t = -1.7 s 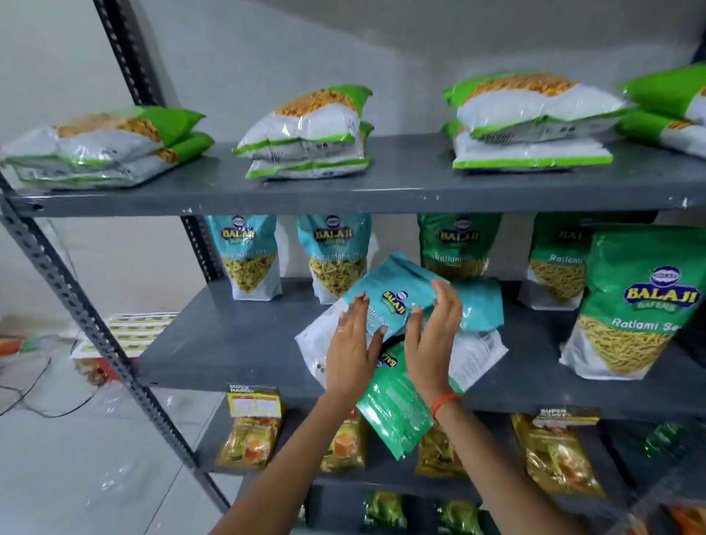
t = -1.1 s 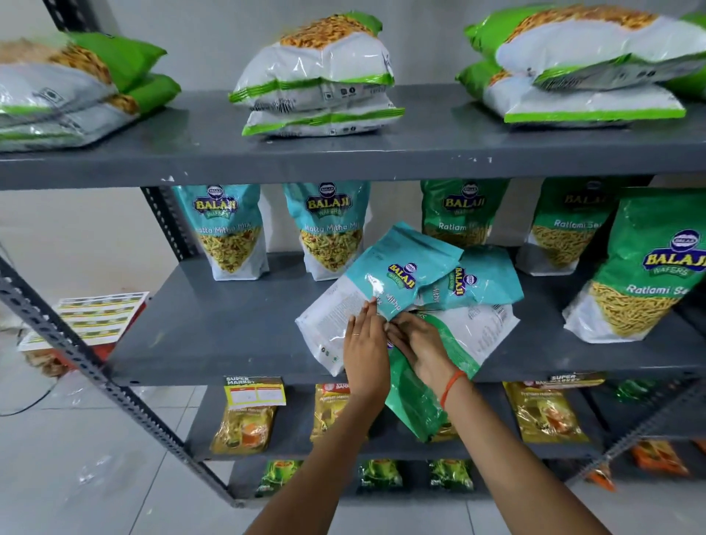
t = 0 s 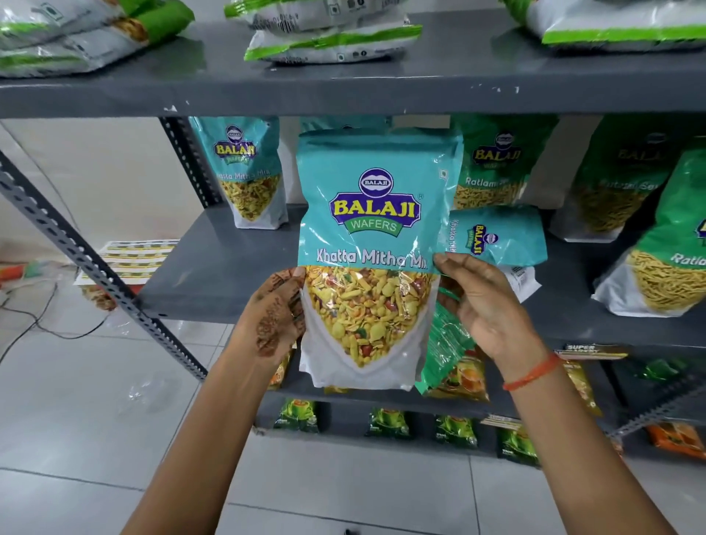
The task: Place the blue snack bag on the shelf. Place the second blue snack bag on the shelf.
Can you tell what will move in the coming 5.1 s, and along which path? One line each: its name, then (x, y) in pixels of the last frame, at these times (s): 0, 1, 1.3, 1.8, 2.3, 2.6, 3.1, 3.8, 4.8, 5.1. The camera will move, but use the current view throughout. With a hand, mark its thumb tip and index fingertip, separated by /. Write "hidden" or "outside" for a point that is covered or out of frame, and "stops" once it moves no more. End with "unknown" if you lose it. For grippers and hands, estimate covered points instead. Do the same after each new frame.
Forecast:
blue Balaji snack bag: (370, 256) (182, 221) (173, 217) (165, 219) stops
blue Balaji snack bag: (485, 239) (485, 239) (485, 239) (485, 239) (485, 239) (432, 238) (373, 231) (324, 223) (285, 226) (285, 226)
green Balaji Ratlami Sev bag: (455, 325) (455, 325) (455, 325) (455, 325) (455, 325) (455, 325) (455, 325) (455, 325) (455, 325) (442, 314)
left hand: (301, 277)/(310, 275) (148, 240)/(150, 239) (141, 230)/(133, 227) (354, 261)/(340, 237) (443, 261)/(446, 249) (401, 217)/(401, 216) (324, 219)/(323, 227) (268, 233)/(266, 239) (413, 281)/(408, 265) (412, 287)/(412, 282)
right hand: (435, 262)/(433, 261) (223, 232)/(219, 234) (223, 233)/(226, 222) (399, 262)/(399, 250) (458, 275)/(463, 266) (455, 254)/(457, 235) (427, 233)/(420, 232) (369, 237)/(366, 235) (463, 294)/(463, 267) (502, 323)/(489, 293)

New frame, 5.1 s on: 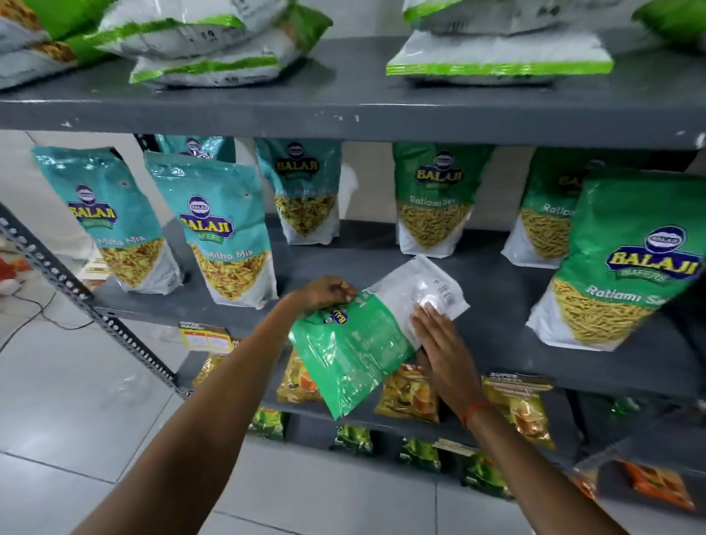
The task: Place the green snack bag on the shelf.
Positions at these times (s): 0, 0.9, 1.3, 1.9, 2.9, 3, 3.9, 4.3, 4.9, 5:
green Balaji Ratlami Sev bag: (375, 331) (423, 242) (433, 275) (406, 248) (400, 248) (400, 248) (400, 248) (400, 248) (407, 251) (408, 251)
green Balaji Ratlami Sev bag: (629, 265) (629, 265) (629, 265) (629, 265) (618, 266) (619, 266) (627, 270) (638, 269) (649, 269) (649, 269)
left hand: (345, 302)/(348, 297) (376, 256)/(380, 262) (368, 263)/(375, 274) (358, 248)/(359, 258) (573, 338)/(536, 295) (582, 340)/(541, 304) (580, 345)/(551, 313) (581, 335)/(542, 292) (393, 303)/(363, 269) (390, 315)/(375, 290)
right hand: (425, 344)/(413, 313) (479, 258)/(472, 259) (506, 289)/(502, 289) (455, 264)/(451, 284) (644, 315)/(653, 308) (645, 318)/(634, 306) (645, 330)/(639, 315) (654, 325)/(680, 316) (413, 289)/(429, 285) (409, 303)/(424, 299)

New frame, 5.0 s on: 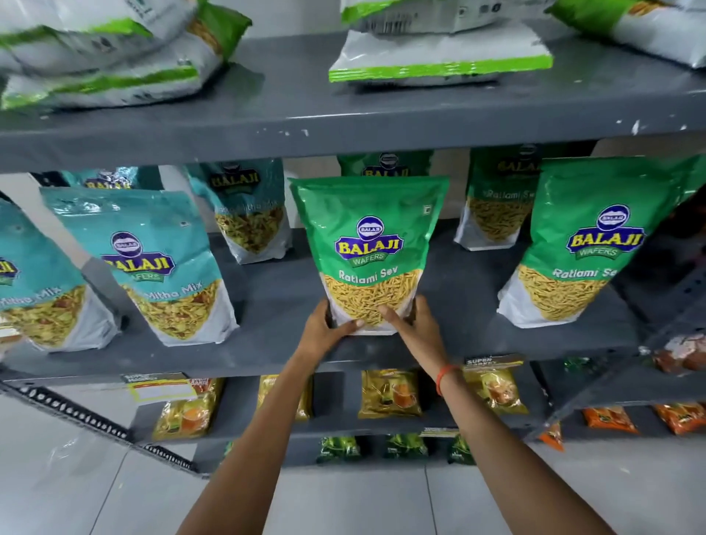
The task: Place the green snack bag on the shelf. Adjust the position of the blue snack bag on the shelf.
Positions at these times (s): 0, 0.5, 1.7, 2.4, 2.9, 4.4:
blue Balaji snack bag: (31, 285) (31, 285) (31, 285) (31, 285) (31, 285) (71, 266)
blue Balaji snack bag: (152, 269) (152, 269) (166, 264) (221, 264) (228, 263) (221, 264)
green Balaji Ratlami Sev bag: (370, 256) (404, 257) stops
left hand: (362, 325)/(341, 300) (390, 328)/(367, 308) (173, 319)/(135, 285) (204, 340)/(191, 314) (208, 338)/(195, 313) (47, 332)/(40, 323)
right hand: (381, 310)/(393, 301) (412, 319)/(424, 300) (200, 335)/(238, 300) (229, 342)/(255, 311) (231, 340)/(258, 307) (77, 340)/(103, 308)

